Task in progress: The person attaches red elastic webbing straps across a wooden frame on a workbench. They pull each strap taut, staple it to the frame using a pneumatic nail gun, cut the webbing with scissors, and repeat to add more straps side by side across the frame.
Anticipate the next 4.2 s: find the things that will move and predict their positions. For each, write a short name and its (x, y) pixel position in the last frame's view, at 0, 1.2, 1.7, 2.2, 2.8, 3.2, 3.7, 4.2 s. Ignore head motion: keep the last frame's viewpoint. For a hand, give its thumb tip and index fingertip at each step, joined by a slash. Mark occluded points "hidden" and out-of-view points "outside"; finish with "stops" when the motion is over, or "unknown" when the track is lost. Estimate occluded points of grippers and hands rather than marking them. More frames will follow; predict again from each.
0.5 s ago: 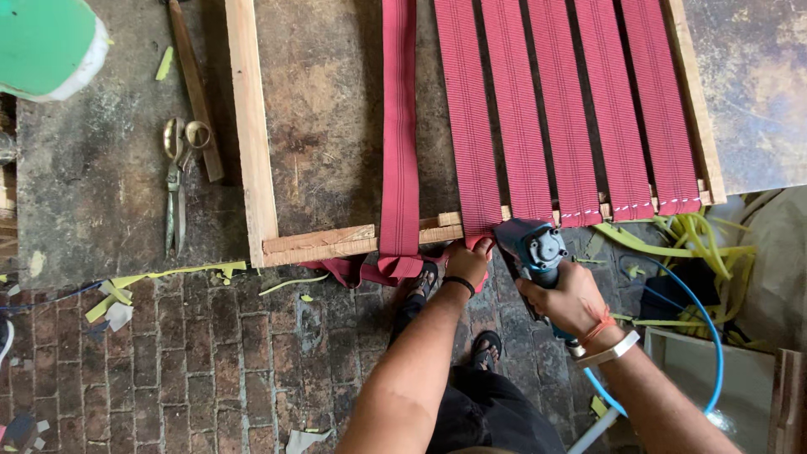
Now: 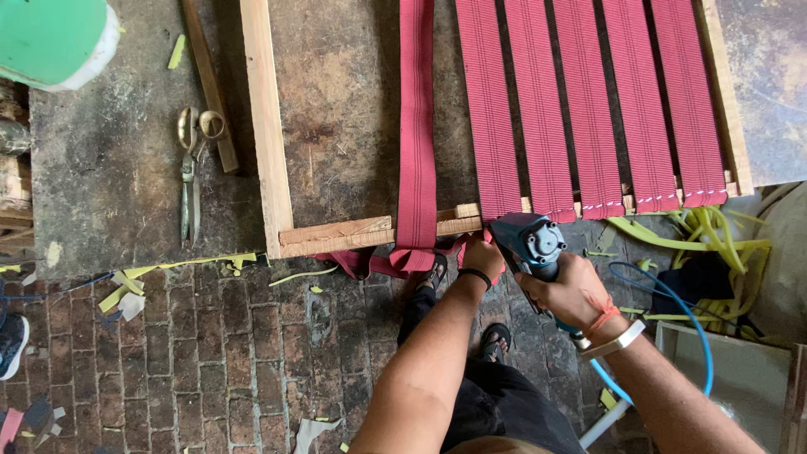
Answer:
blue pneumatic nail gun: (535, 245) (590, 138) (590, 138) (590, 138) (590, 138) (583, 130) (521, 259) (503, 260)
red elastic webbing strap: (417, 120) (419, 103) (434, 77) (426, 79) (429, 102) (439, 116) (448, 124) (450, 130)
red elastic webbing strap: (488, 107) (480, 64) stops
left hand: (506, 226)/(499, 218) (430, 82)/(433, 96) (449, 120)/(464, 139) (456, 222)/(463, 238) (460, 234)/(458, 253) (470, 239)/(467, 260) stops
right hand: (519, 278)/(534, 287) (472, 235)/(486, 154) (476, 219)/(483, 148) (472, 216)/(481, 150) (494, 208)/(507, 139) (553, 164)/(598, 117) (507, 284)/(524, 279) (492, 283)/(509, 275)

